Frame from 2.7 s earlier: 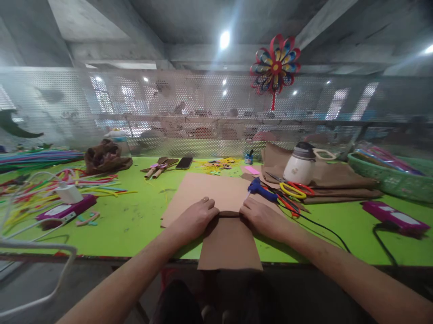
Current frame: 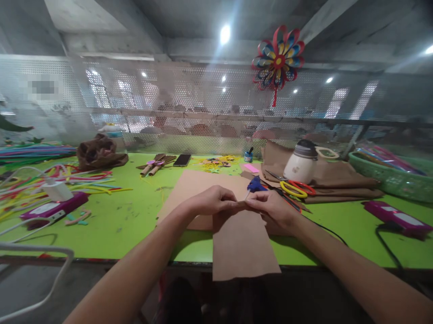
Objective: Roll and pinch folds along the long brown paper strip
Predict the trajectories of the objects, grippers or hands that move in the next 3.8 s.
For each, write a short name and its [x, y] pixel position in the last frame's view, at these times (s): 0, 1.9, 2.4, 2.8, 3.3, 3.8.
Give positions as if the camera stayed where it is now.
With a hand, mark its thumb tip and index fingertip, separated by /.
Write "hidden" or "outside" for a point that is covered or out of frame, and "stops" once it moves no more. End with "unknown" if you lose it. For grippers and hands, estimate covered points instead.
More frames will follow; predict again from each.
long brown paper strip: [244, 239] [247, 229] [247, 233] [230, 230] [226, 244] [230, 244]
left hand: [238, 207]/[236, 210] [232, 204]/[226, 210] [229, 201]/[229, 205] [230, 219]/[240, 224] [228, 209]/[226, 209] [223, 215]/[225, 213]
right hand: [247, 203]/[250, 209] [252, 196]/[250, 204] [256, 197]/[244, 183] [245, 212]/[237, 209] [232, 218]/[236, 217] [241, 218]/[239, 218]

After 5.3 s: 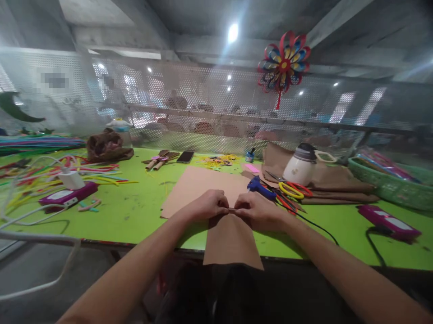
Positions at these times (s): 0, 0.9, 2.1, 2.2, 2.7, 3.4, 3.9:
left hand: [230, 211]/[229, 211] [223, 211]/[230, 213] [222, 211]/[225, 205] [220, 210]/[222, 208] [217, 212]/[218, 216] [216, 214]/[218, 218] [227, 189]/[226, 194]
right hand: [238, 213]/[237, 214] [245, 214]/[242, 216] [242, 214]/[243, 215] [242, 214]/[244, 215] [246, 218]/[245, 218] [251, 216]/[244, 216] [240, 209]/[239, 211]

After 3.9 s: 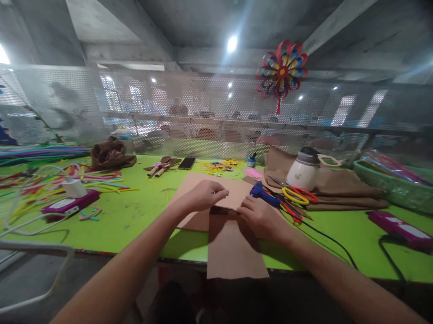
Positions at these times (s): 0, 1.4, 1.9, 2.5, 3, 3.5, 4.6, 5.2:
long brown paper strip: [233, 240] [241, 237] [245, 229] [249, 231] [251, 224] [250, 221] [259, 252] [229, 245]
left hand: [228, 195]/[227, 201] [240, 210]/[240, 213] [236, 206]/[238, 209] [242, 207]/[241, 209] [239, 205]/[231, 213] [235, 200]/[229, 208] [249, 221]/[242, 231] [233, 215]/[233, 214]
right hand: [242, 216]/[242, 219] [245, 208]/[245, 212] [250, 201]/[248, 204] [249, 201]/[248, 200] [252, 198]/[252, 199] [254, 195]/[252, 196] [261, 220]/[250, 215] [238, 221]/[238, 222]

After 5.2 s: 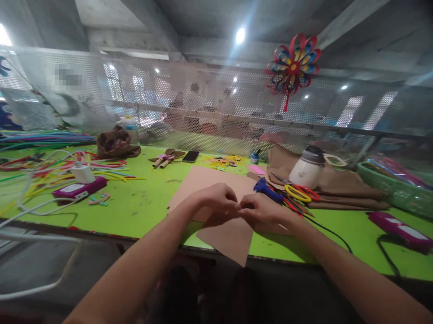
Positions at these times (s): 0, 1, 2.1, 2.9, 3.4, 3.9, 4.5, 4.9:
long brown paper strip: [232, 235] [236, 233] [239, 226] [237, 233] [231, 235] [234, 230] [241, 233] [240, 230]
left hand: [237, 207]/[236, 206] [236, 210]/[234, 214] [228, 211]/[236, 213] [227, 215]/[238, 215] [229, 197]/[234, 193] [241, 204]/[231, 211] [247, 208]/[240, 212] [245, 205]/[240, 210]
right hand: [242, 214]/[241, 215] [241, 212]/[243, 213] [253, 216]/[245, 216] [255, 220]/[246, 219] [246, 214]/[245, 217] [248, 210]/[242, 207] [248, 210]/[245, 210] [252, 202]/[249, 195]

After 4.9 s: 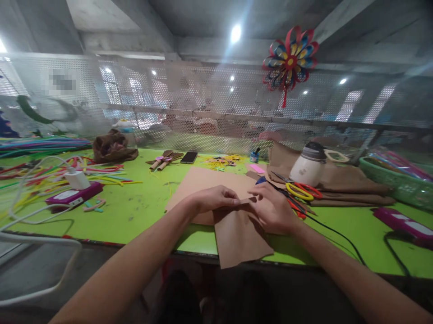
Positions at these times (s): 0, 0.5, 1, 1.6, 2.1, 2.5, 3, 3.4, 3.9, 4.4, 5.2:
long brown paper strip: [239, 233] [247, 232] [241, 229] [248, 224] [245, 228] [246, 225] [244, 227] [246, 220] [261, 247] [239, 233] [240, 234]
left hand: [244, 206]/[240, 211] [248, 204]/[243, 209] [243, 205]/[244, 205] [238, 204]/[237, 208] [240, 207]/[238, 210] [239, 203]/[234, 211] [237, 204]/[229, 210] [236, 197]/[228, 205] [251, 219]/[242, 225] [233, 189]/[233, 193] [236, 212]/[236, 213]
right hand: [252, 203]/[248, 196] [253, 197]/[255, 204] [248, 205]/[246, 206] [253, 198]/[256, 204] [251, 204]/[249, 208] [254, 201]/[253, 207] [256, 202]/[258, 207] [265, 187]/[264, 198] [265, 223]/[256, 217] [244, 215]/[246, 215] [244, 214]/[244, 214]

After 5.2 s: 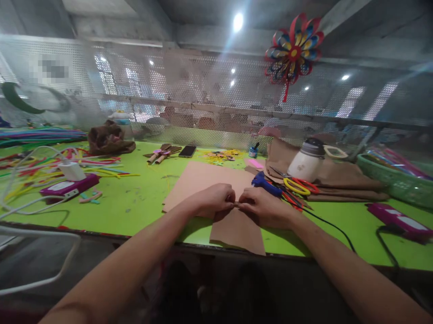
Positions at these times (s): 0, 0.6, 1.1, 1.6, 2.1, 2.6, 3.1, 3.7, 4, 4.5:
long brown paper strip: [237, 227] [239, 222] [238, 222] [239, 226] [239, 227] [238, 224] [240, 225] [233, 223] [232, 212] [233, 212]
left hand: [234, 205]/[234, 206] [235, 204]/[235, 206] [228, 202]/[234, 202] [229, 204]/[231, 205] [237, 207]/[232, 206] [224, 204]/[225, 207] [222, 208]/[222, 211] [241, 187]/[228, 198] [239, 189]/[229, 199] [238, 185]/[228, 196]
right hand: [241, 208]/[241, 208] [243, 206]/[245, 208] [251, 209]/[249, 211] [250, 209]/[252, 211] [245, 209]/[249, 210] [250, 212]/[250, 213] [251, 214]/[249, 215] [247, 207]/[239, 200] [247, 200]/[236, 190] [241, 184]/[240, 188]

